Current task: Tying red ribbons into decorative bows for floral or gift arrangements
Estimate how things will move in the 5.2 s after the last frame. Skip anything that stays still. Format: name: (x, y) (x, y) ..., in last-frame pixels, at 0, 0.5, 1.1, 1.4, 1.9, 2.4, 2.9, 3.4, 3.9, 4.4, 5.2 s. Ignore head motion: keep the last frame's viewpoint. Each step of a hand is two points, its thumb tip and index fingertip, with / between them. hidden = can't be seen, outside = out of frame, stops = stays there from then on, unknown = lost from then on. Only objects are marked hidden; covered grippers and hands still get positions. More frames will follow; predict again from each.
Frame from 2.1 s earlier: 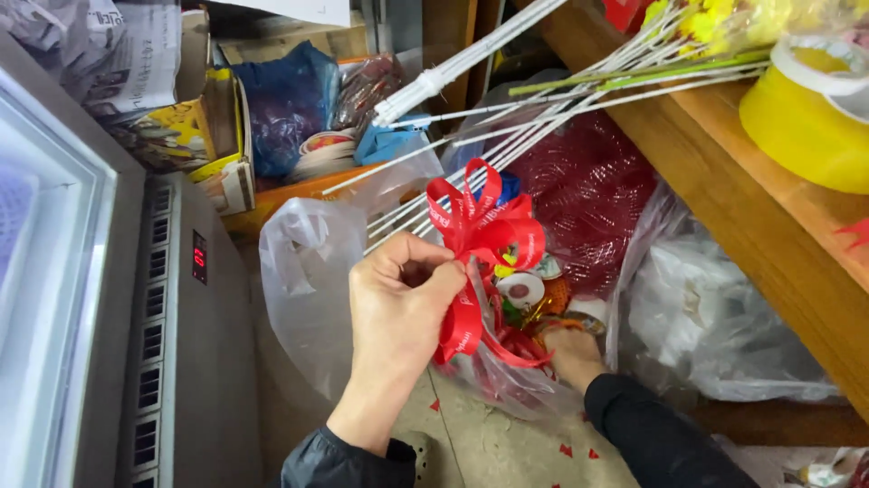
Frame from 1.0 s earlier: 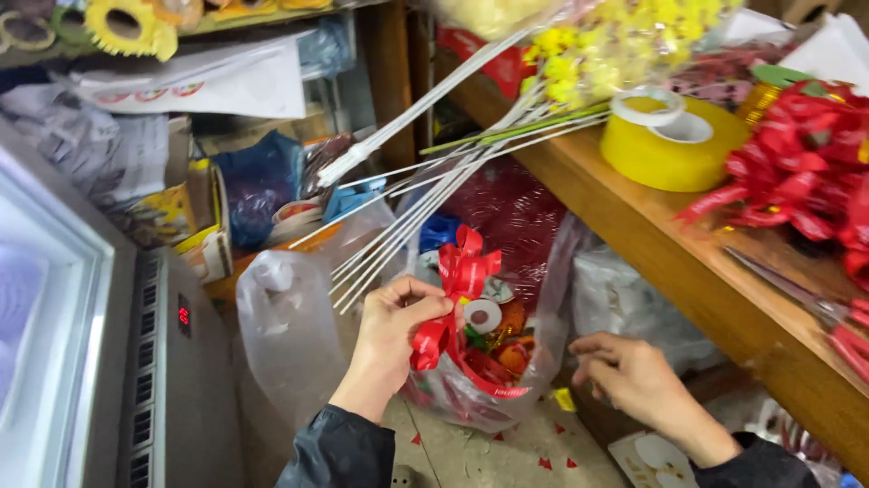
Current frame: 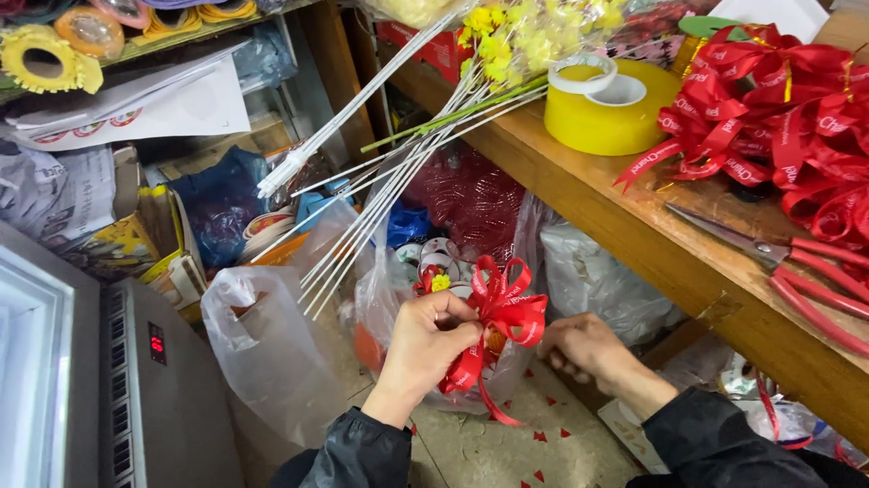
red ribbon bow: (494, 323) (488, 313) (488, 317) (484, 316) (501, 324) (494, 316) (508, 332) (515, 355) (538, 365) (535, 307) (526, 334)
gold twist tie: (517, 345) (512, 326) (513, 325) (497, 333) (505, 336) (516, 319) (522, 316) (549, 327) (557, 296) (578, 276) (546, 328)
left hand: (480, 329)/(481, 328) (481, 317)/(475, 315) (490, 322)/(480, 314) (480, 320)/(478, 312) (493, 333)/(491, 330) (498, 319)/(506, 305) (510, 323)/(510, 305) (525, 341)/(534, 327) (553, 344)/(554, 330) (558, 342)/(564, 335) (537, 336)/(521, 317)
right hand: (545, 345)/(543, 357) (530, 337)/(512, 328) (534, 336)/(512, 325) (526, 365)/(499, 339) (512, 341)/(501, 336) (544, 325)/(534, 325) (535, 330)/(529, 318) (544, 352)/(529, 348) (548, 322)/(541, 328) (562, 301)/(566, 309) (581, 308)/(578, 292)

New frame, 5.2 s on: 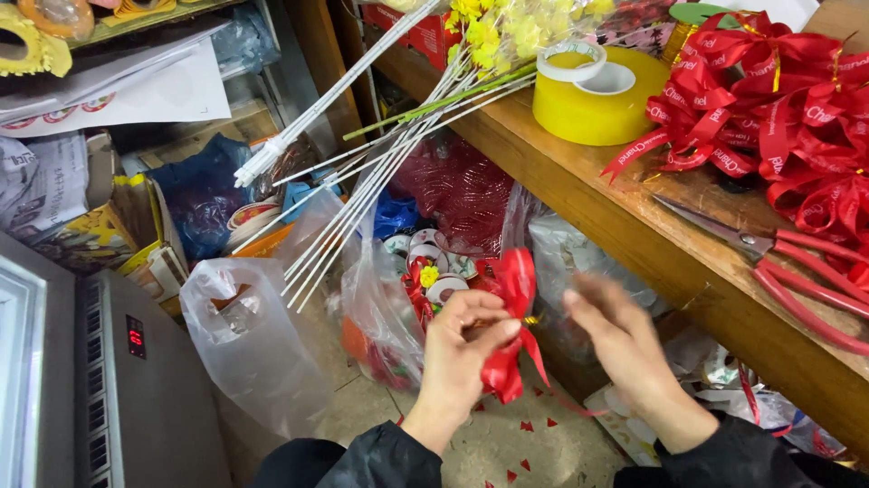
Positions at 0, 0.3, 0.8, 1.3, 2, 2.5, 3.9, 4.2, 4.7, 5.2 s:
red ribbon bow: (511, 325) (515, 329) (522, 341) (525, 339) (526, 331) (524, 336) (537, 341) (540, 341) (537, 338) (530, 327)
gold twist tie: (531, 320) (533, 326) (552, 352) (555, 340) (584, 309) (550, 322) (508, 287) hidden hidden hidden
left hand: (522, 328)/(506, 308) (520, 328)/(504, 312) (530, 332)/(512, 321) (527, 334)/(508, 321) (532, 335)/(514, 325) (526, 328)/(511, 324) (531, 340)/(522, 336) (538, 325)/(537, 316) (536, 335)/(522, 328) (513, 307)/(507, 310)
right hand: (566, 300)/(564, 284) (530, 346)/(535, 320) (542, 328)/(542, 323) (549, 336)/(543, 333) (554, 335)/(553, 335) (564, 317)/(559, 328) (543, 318)/(546, 324) (561, 295)/(576, 339) (550, 308)/(553, 322) (555, 318)/(547, 274)

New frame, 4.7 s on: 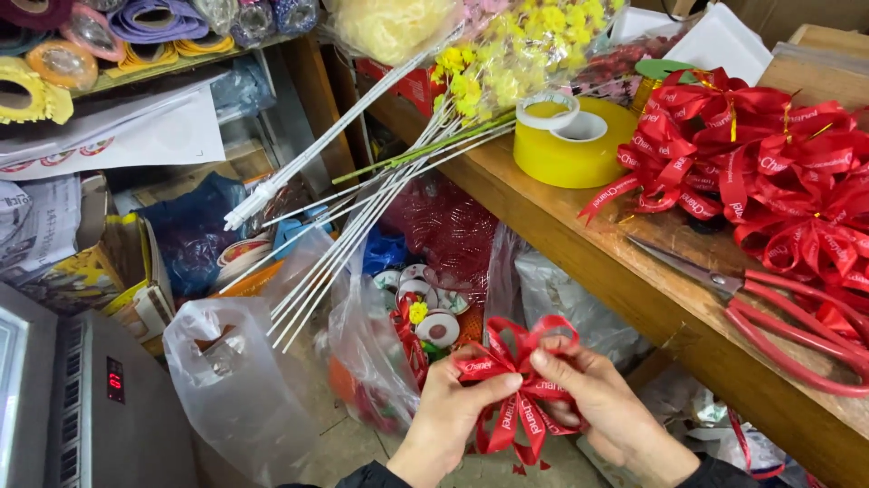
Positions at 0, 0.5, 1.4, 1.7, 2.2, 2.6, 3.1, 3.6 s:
red ribbon bow: (523, 381) (516, 371) (517, 417) (512, 410) (510, 411) (510, 411) (522, 382) (509, 380)
gold twist tie: hidden hidden (484, 348) hidden hidden hidden (523, 375) (511, 366)
left hand: (522, 379)/(507, 372) (498, 350)/(492, 353) (496, 354)/(497, 369) (480, 347)/(480, 357) (469, 351)/(468, 348) (467, 348)/(464, 353) (522, 397)/(512, 372) (503, 365)/(495, 358)
right hand: (536, 350)/(540, 364) (540, 361)/(532, 315) (511, 418)/(508, 401) (510, 409)/(501, 397) (506, 409)/(512, 410) (505, 410)/(508, 410) (526, 357)/(519, 363) (526, 367)/(521, 360)

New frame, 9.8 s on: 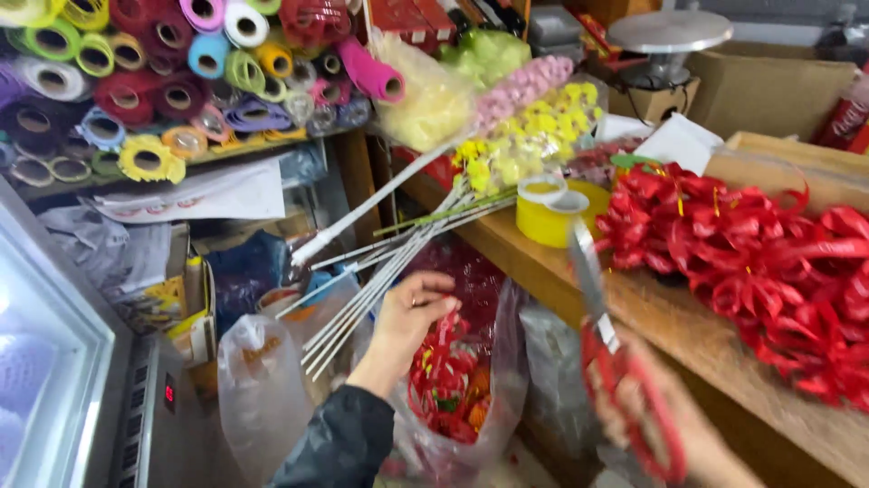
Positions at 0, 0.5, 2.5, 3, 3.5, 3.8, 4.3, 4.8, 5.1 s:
red ribbon bow: (443, 359) (464, 367) (442, 321) (460, 340) (462, 344) (463, 346) (461, 350) (457, 365) (472, 365)
red-handled scissors: (611, 346) (529, 383) (518, 397) (510, 368) (513, 381) (513, 368) (524, 403) (683, 315) (652, 305)
left hand: (457, 308)/(452, 288) (473, 349)/(473, 303) (449, 308)/(451, 288) (463, 320)/(461, 296) (464, 322)/(463, 298) (465, 322)/(464, 299) (444, 313)/(437, 295) (444, 314)/(451, 307) (466, 324)/(478, 323)
right hand: (630, 388)/(597, 332) (561, 441)/(533, 414) (554, 430)/(520, 429) (537, 393)/(489, 405) (536, 409)/(511, 435) (534, 400)/(503, 421) (558, 432)/(539, 432) (714, 359)/(726, 321) (658, 347)/(662, 300)

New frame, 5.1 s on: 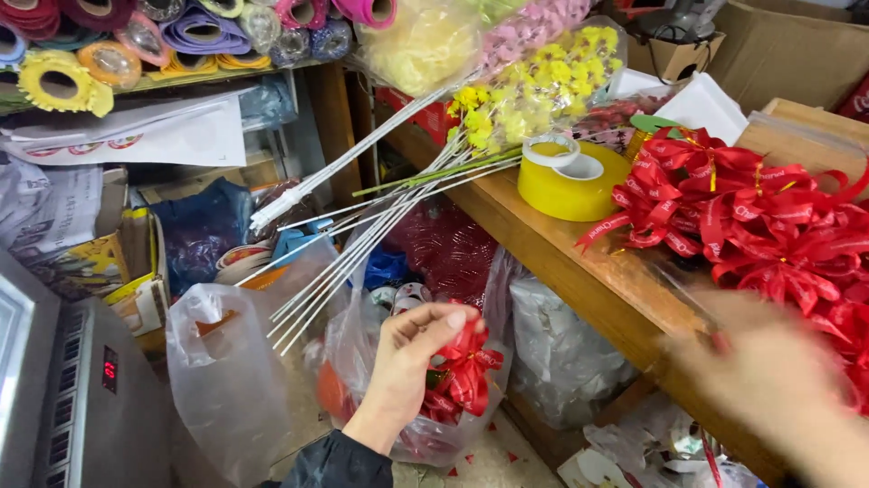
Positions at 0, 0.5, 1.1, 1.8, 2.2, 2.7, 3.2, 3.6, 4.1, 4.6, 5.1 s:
red ribbon bow: (464, 366) (509, 406) (570, 400) hidden hidden hidden hidden hidden hidden hidden hidden
gold twist tie: hidden (499, 402) (552, 389) hidden hidden hidden hidden hidden hidden hidden hidden
red ribbon strip: hidden hidden hidden (422, 404) (425, 397) (412, 347) (424, 244) (451, 353) (541, 339) (556, 330) (566, 340)
left hand: (460, 317)/(473, 314) (460, 318)/(458, 287) (463, 341)/(466, 312) (441, 314)/(447, 303) (403, 303)/(412, 292) (364, 296)/(374, 286) (398, 298)/(425, 299) (474, 321)/(484, 320) (518, 365)/(523, 364) (518, 347)/(526, 345) (535, 367)/(529, 358)
right hand: (668, 342)/(677, 289) (511, 372)/(511, 360) (596, 359)/(596, 347) (666, 329)/(660, 314) (447, 382)/(438, 379) (437, 319)/(437, 317) (485, 259)/(484, 262) (518, 347)/(515, 335) (555, 322)/(548, 321) (591, 331)/(582, 316) (569, 347)/(568, 334)

